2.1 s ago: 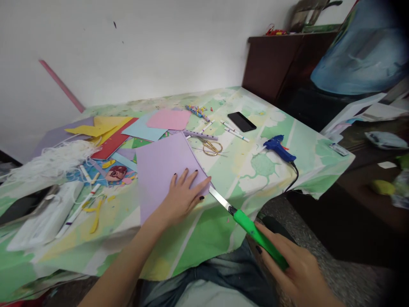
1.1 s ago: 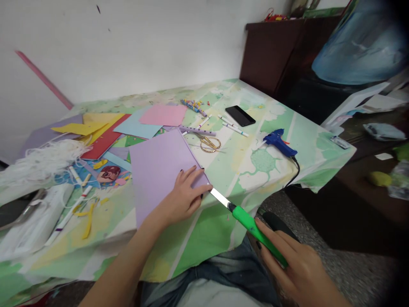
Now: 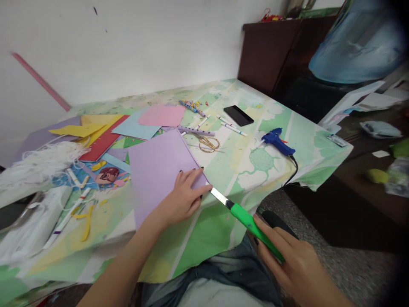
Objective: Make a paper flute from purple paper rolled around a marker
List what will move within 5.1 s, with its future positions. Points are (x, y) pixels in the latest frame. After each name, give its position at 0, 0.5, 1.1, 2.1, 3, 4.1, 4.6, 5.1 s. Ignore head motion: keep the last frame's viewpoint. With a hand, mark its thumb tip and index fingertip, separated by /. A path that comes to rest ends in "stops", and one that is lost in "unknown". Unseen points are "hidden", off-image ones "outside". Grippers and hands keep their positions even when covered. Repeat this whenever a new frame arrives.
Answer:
green utility knife: (245, 220) (243, 230) (241, 227) (244, 231) (243, 231) (240, 232) (239, 234) (241, 236)
left hand: (198, 195)/(213, 188) (200, 213)/(199, 174) (191, 209)/(206, 199) (189, 207)/(205, 199) (189, 208)/(205, 202) (187, 210)/(208, 201) (188, 211)/(208, 201) (192, 214)/(205, 193)
right hand: (267, 244)/(254, 218) (266, 256)/(255, 230) (264, 249)/(252, 226) (268, 257)/(257, 232) (267, 261)/(255, 233) (263, 262)/(252, 234) (259, 269)/(251, 237) (262, 270)/(253, 238)

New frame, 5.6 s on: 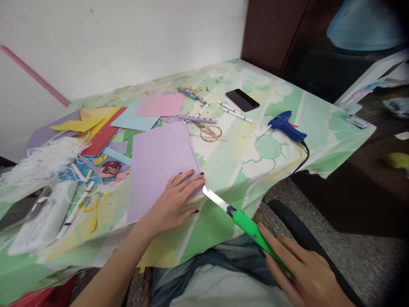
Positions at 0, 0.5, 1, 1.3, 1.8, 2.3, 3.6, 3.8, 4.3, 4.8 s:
green utility knife: (247, 225) (247, 224) (247, 225) (245, 226) (244, 225) (246, 226) (243, 222) (242, 219) stops
left hand: (195, 205)/(206, 182) (196, 207)/(205, 181) (196, 208)/(205, 184) (197, 208)/(205, 182) (197, 208)/(205, 182) (198, 209)/(205, 181) (197, 209)/(203, 178) (198, 209)/(203, 176) (196, 213)/(209, 190) (196, 214)/(209, 192)
right hand: (271, 258)/(259, 228) (270, 257)/(258, 228) (272, 258)/(260, 229) (269, 262)/(259, 230) (267, 260)/(258, 228) (265, 263)/(257, 229) (263, 255)/(254, 224) (262, 252)/(254, 222) stops

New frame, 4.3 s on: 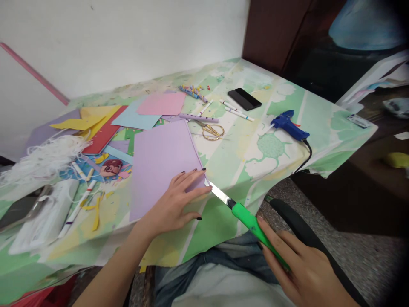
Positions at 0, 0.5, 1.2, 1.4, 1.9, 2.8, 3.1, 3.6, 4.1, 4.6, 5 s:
green utility knife: (245, 217) (245, 218) (239, 213) (237, 211) (235, 208) (252, 208) (251, 208) (233, 221) (226, 220) (223, 219) (229, 221)
right hand: (267, 251)/(258, 220) (266, 251)/(257, 220) (259, 245)/(252, 216) (258, 243)/(250, 214) (254, 240)/(247, 211) (277, 229)/(263, 208) (278, 231)/(265, 211) (258, 251)/(241, 224) (248, 252)/(236, 228) (245, 252)/(233, 226) (249, 252)/(238, 228)

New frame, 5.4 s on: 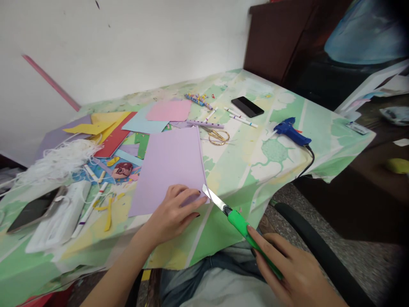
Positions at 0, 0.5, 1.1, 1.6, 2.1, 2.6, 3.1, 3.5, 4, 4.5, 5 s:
green utility knife: (238, 223) (238, 222) (237, 223) (237, 221) (234, 218) (231, 215) (230, 214) (234, 219) (235, 218) (235, 216) (234, 214)
left hand: (194, 209)/(208, 200) (195, 203)/(213, 199) (194, 206)/(210, 202) (194, 208)/(211, 202) (193, 209)/(210, 202) (193, 208)/(211, 202) (200, 208)/(209, 182) (203, 211)/(210, 187) (203, 210)/(209, 180) (204, 210)/(207, 175) (196, 178)/(207, 171)
right hand: (262, 255)/(249, 230) (261, 253)/(248, 230) (261, 259)/(247, 232) (258, 254)/(246, 229) (255, 251)/(244, 226) (250, 245)/(240, 222) (248, 245)/(238, 221) (253, 250)/(242, 225) (256, 251)/(244, 226) (256, 249)/(244, 225) (254, 244)/(243, 221)

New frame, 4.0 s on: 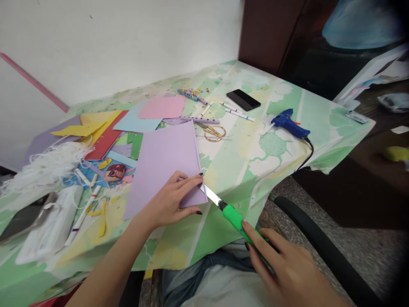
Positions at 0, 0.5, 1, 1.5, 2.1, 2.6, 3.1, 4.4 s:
green utility knife: (233, 217) (233, 215) (232, 213) (232, 213) (232, 212) (230, 212) (228, 210) (221, 207)
left hand: (200, 210)/(205, 178) (201, 210)/(203, 173) (191, 178)/(203, 169) (201, 168)/(201, 164) (202, 164)/(197, 157) stops
right hand: (256, 250)/(243, 225) (255, 249)/(243, 224) (253, 243)/(242, 219) (254, 243)/(242, 220) (253, 244)/(242, 220) (248, 242)/(239, 218) (245, 241)/(237, 218) (235, 238)/(229, 214)

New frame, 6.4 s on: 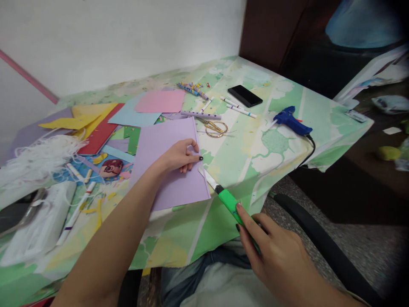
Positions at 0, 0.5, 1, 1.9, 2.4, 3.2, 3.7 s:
green utility knife: (228, 200) (226, 198) (224, 192) (221, 188) (225, 194) (226, 198) (222, 215)
left hand: (202, 159)/(198, 153) (202, 158)/(199, 153) (201, 153)/(200, 153) (199, 153)/(198, 152) (198, 144)/(194, 151) (200, 146)/(197, 152) (205, 156)/(202, 158)
right hand: (245, 228)/(235, 207) (244, 225)/(236, 204) (238, 216)/(231, 197) (234, 212)/(228, 193) (241, 223)/(232, 199) (246, 226)/(235, 200) (238, 243)/(228, 227)

